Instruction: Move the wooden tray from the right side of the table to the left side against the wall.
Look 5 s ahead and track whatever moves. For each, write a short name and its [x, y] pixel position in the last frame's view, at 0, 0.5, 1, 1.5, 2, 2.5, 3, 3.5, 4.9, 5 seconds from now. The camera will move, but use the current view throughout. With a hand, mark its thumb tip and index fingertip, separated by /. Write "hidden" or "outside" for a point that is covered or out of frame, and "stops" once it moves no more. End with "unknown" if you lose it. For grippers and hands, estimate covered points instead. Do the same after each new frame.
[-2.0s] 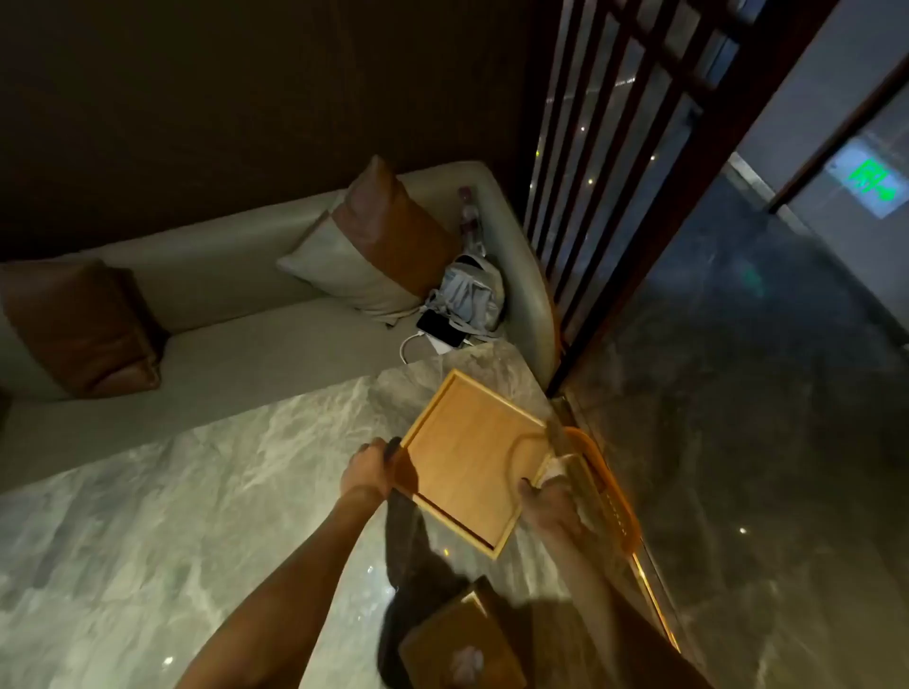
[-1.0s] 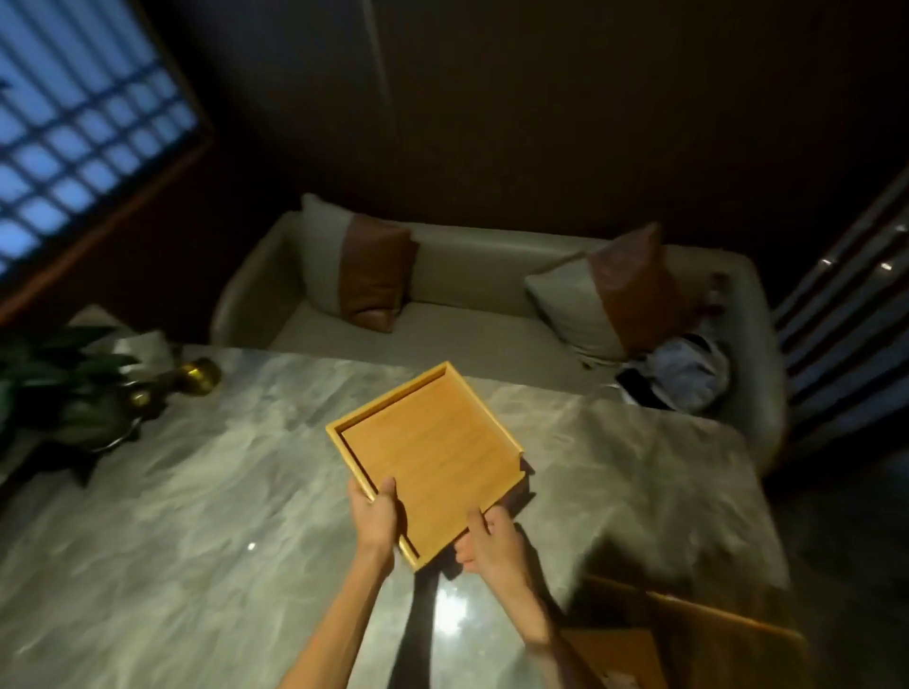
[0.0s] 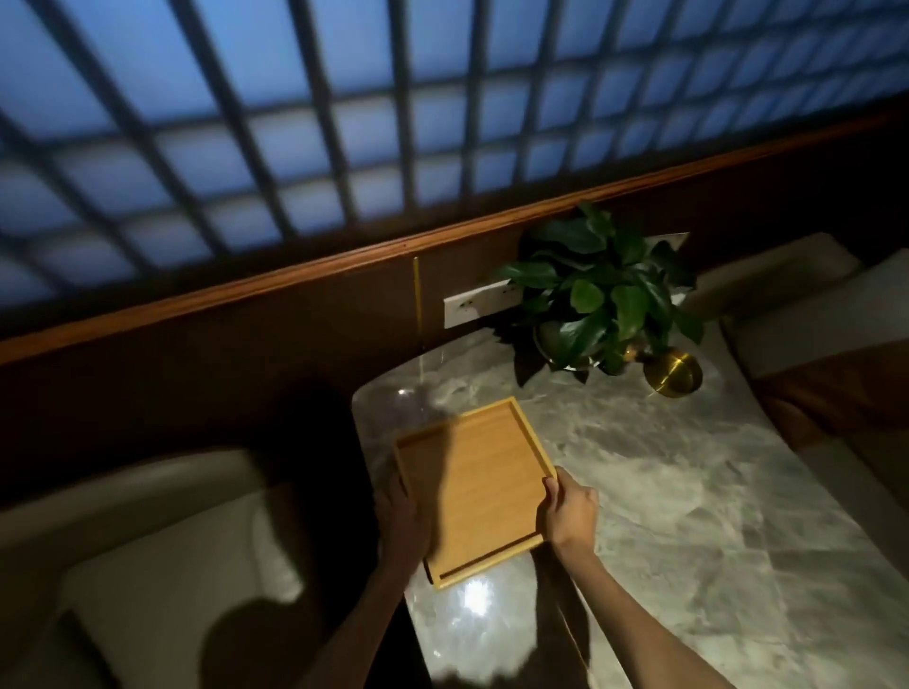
square wooden tray: [476, 489] [485, 471] [473, 429] [479, 380] [484, 377] stops
left hand: [421, 498]/[395, 477] [457, 516]/[427, 475] [475, 507]/[441, 457] [478, 442]/[437, 391] [488, 440]/[449, 390] [484, 446]/[441, 388] [446, 414]/[424, 391] [448, 416]/[425, 391] [450, 412]/[421, 380] [453, 413]/[421, 379]
right hand: [556, 481]/[544, 488] [532, 501]/[544, 463] [506, 486]/[510, 442] [510, 429]/[514, 397] [518, 419]/[521, 388] [520, 425]/[523, 390] [541, 406]/[552, 394] [540, 403]/[553, 388] [514, 428]/[544, 393] [510, 430]/[541, 392]

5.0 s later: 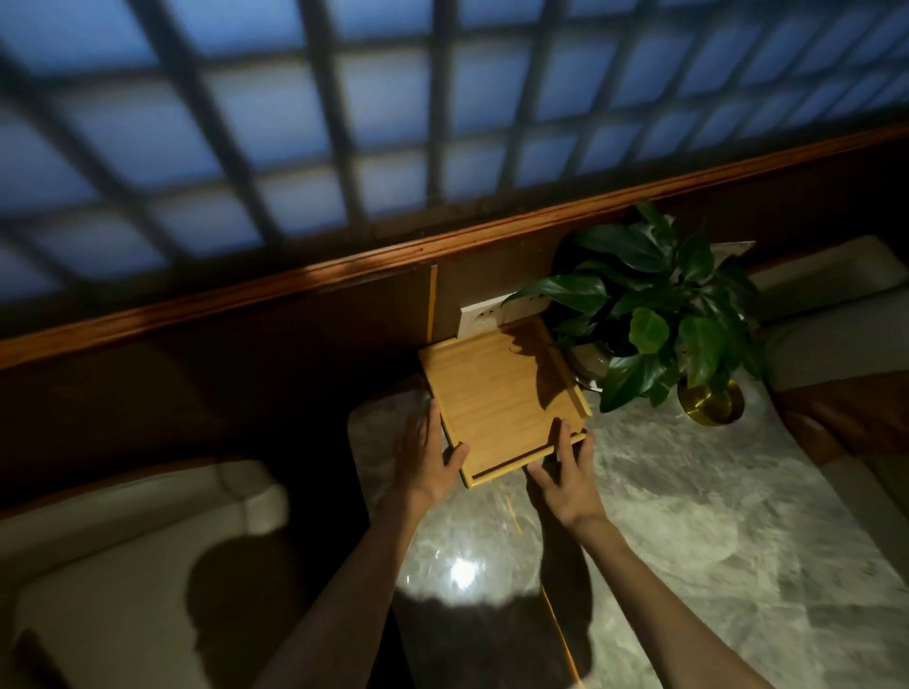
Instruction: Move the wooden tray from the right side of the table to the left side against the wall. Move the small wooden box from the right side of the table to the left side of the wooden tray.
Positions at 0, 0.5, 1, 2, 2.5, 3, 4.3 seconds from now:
small wooden tissue box: hidden hidden outside hidden outside outside [389, 447]
left hand: [465, 442]/[429, 399] [491, 495]/[471, 438] outside outside outside outside [376, 481]/[347, 439]
right hand: [530, 465]/[567, 420] [512, 498]/[531, 447] outside unknown

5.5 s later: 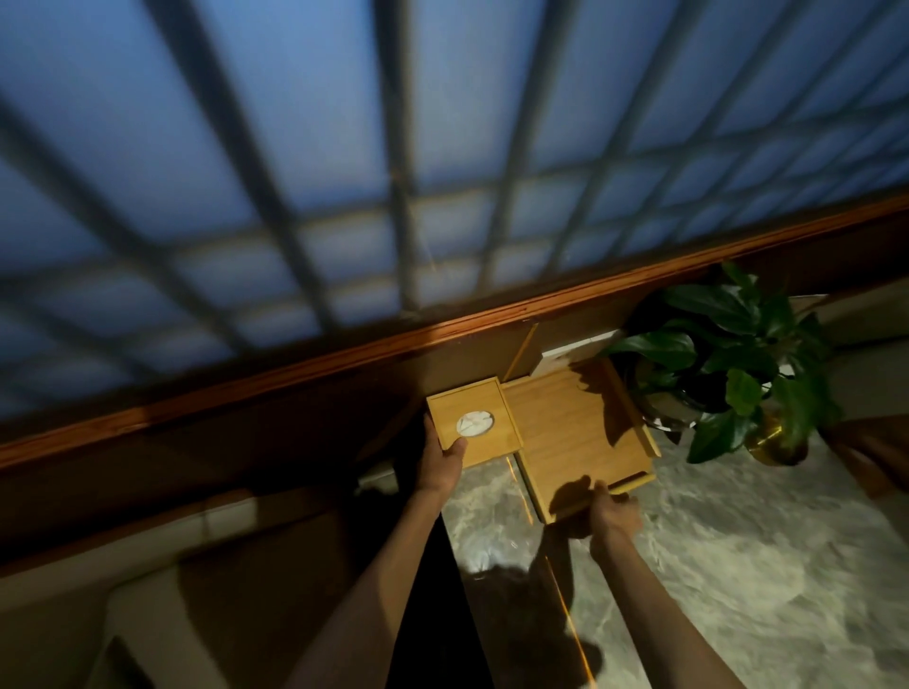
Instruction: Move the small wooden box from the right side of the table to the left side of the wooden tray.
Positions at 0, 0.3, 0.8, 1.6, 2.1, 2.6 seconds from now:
left hand: [463, 441]/[430, 411] [463, 445]/[430, 410] [463, 440]/[423, 413] [466, 467]/[447, 417] [489, 509]/[491, 446] [475, 518]/[487, 443]
right hand: [597, 486]/[606, 496] [586, 498]/[591, 490] [584, 490]/[601, 490] [487, 474]/[490, 419] [554, 484]/[598, 468] [565, 495]/[607, 474]

